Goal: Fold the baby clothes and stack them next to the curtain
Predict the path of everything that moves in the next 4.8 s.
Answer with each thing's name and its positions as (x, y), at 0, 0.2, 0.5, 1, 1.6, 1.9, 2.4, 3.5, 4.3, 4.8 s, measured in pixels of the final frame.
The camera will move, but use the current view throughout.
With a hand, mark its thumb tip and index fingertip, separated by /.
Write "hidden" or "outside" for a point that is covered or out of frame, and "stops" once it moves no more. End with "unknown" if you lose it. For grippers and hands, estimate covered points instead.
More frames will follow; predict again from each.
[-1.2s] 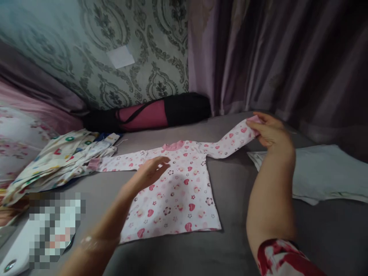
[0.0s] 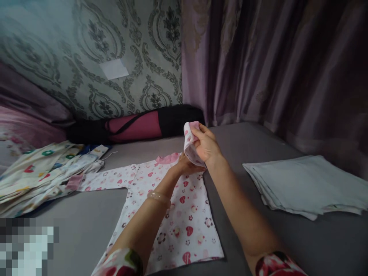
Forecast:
white baby shirt with pink hearts: (175, 209) (174, 209) (176, 212) (178, 206) (177, 206) (177, 206) (177, 206) (174, 203) (174, 198) (173, 196)
right hand: (190, 125)/(193, 123) (193, 124)/(196, 122) (165, 145)/(168, 136) (198, 135)/(197, 137) (183, 158)/(184, 151) (176, 162)/(183, 152) (179, 161)/(188, 152) (163, 166)/(169, 155) (192, 164)/(192, 154) (196, 216)/(188, 195)

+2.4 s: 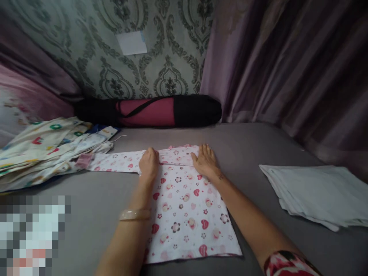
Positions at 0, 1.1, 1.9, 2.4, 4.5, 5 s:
white baby shirt with pink hearts: (184, 198) (181, 196) (183, 192) (183, 192) (175, 192) (173, 195)
left hand: (156, 152)/(154, 153) (173, 156)/(171, 148) (160, 154)/(160, 148) (161, 154)/(162, 151) (83, 160)/(78, 157) (65, 124)/(64, 124)
right hand: (192, 154)/(201, 145) (176, 157)/(182, 147) (206, 158)/(206, 148) (213, 212)/(204, 189) (151, 159)/(150, 154) (142, 162)/(147, 153)

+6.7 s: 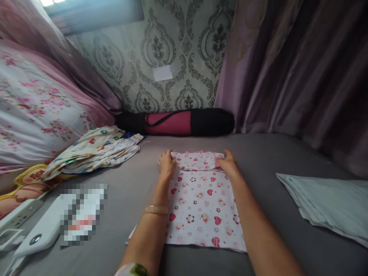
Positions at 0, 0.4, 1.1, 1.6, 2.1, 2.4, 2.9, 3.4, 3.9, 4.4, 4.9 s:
left hand: (172, 159)/(173, 152) (183, 159)/(175, 154) (185, 157)/(181, 152) (191, 163)/(185, 155) (178, 160)/(170, 155) (176, 160)/(171, 156) (186, 215)/(188, 193) (167, 216)/(173, 207) (163, 226)/(168, 204) (141, 244)/(152, 230) (134, 242)/(152, 238)
right hand: (217, 159)/(220, 151) (221, 163)/(217, 160) (210, 159)/(209, 154) (196, 165)/(198, 157) (208, 162)/(214, 156) (209, 164)/(213, 156) (207, 222)/(199, 202) unknown

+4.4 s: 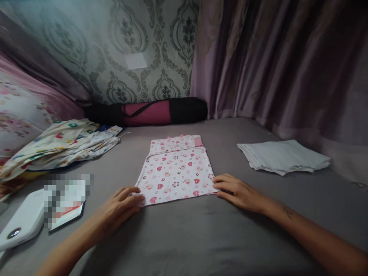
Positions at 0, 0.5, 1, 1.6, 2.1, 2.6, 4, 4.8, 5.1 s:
white baby shirt with pink hearts: (177, 169) (177, 169) (175, 166) (174, 169) (174, 157) (175, 152) stops
left hand: (136, 208)/(144, 198) (130, 207)/(146, 202) (126, 197)/(140, 190) (119, 198)/(130, 193) (139, 150)/(139, 151) (144, 140)/(144, 140) (149, 164)/(141, 172) (169, 152)/(171, 150) (170, 153)/(165, 146)
right hand: (219, 194)/(211, 190) (220, 189)/(210, 188) (222, 184)/(209, 182) (228, 185)/(215, 186) (204, 143)/(203, 145) (199, 136)/(202, 139) (206, 157)/(210, 163) (171, 154)/(169, 146) (174, 152)/(175, 144)

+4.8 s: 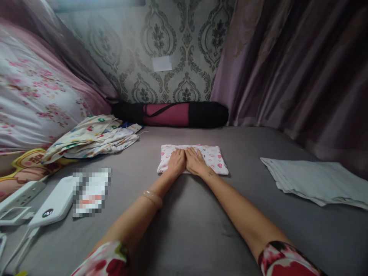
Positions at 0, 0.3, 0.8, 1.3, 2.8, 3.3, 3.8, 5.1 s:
left hand: (185, 157)/(186, 155) (186, 159)/(181, 150) (179, 155)/(174, 150) (178, 156)/(172, 149) (189, 157)/(186, 150) (186, 163)/(182, 155) (184, 156)/(178, 149) (183, 165)/(175, 154)
right hand: (187, 160)/(185, 151) (190, 158)/(191, 150) (209, 153)/(210, 145) (207, 154)/(212, 148) (192, 157)/(194, 148) (190, 162)/(190, 154) (196, 154)/(199, 146) (203, 162)/(204, 152)

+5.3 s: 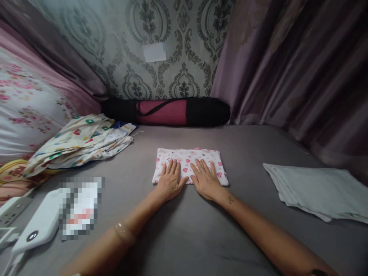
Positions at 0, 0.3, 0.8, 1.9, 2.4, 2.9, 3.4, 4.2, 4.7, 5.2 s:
white baby shirt with pink hearts: (190, 166) (189, 167) (189, 167) (193, 171) (193, 181) stops
left hand: (187, 176)/(180, 162) (182, 164)/(179, 157) (172, 156)/(173, 152) (157, 174)/(163, 172) (154, 193)/(163, 192) (191, 181)/(190, 169) (190, 172)/(189, 162) (175, 171)/(171, 161) (166, 173)/(166, 163) (154, 169)/(158, 163)
right hand: (191, 175)/(190, 163) (197, 162)/(200, 153) (208, 152)/(207, 152) (235, 175)/(222, 173) (233, 200)/(222, 201) (194, 182)/(192, 168) (194, 174)/(192, 162) (214, 171)/(215, 160) (202, 179)/(201, 167) (183, 185)/(183, 171)

